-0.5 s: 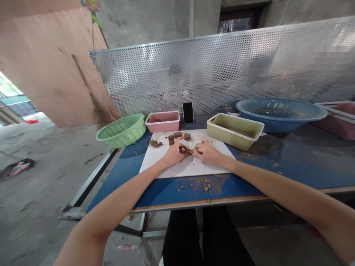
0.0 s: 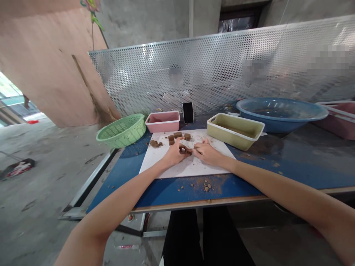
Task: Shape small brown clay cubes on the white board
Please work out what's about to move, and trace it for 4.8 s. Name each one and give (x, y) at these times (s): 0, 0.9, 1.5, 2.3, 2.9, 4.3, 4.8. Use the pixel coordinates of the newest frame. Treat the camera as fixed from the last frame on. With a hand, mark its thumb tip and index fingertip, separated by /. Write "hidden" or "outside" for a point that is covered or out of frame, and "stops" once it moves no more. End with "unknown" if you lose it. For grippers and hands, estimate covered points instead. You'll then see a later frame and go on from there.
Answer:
left hand: (192, 154)/(186, 139) (192, 154)/(187, 140) (192, 154)/(187, 140) (192, 155)/(187, 141) (190, 155)/(186, 140) (182, 151)/(188, 142) (184, 149)/(189, 143)

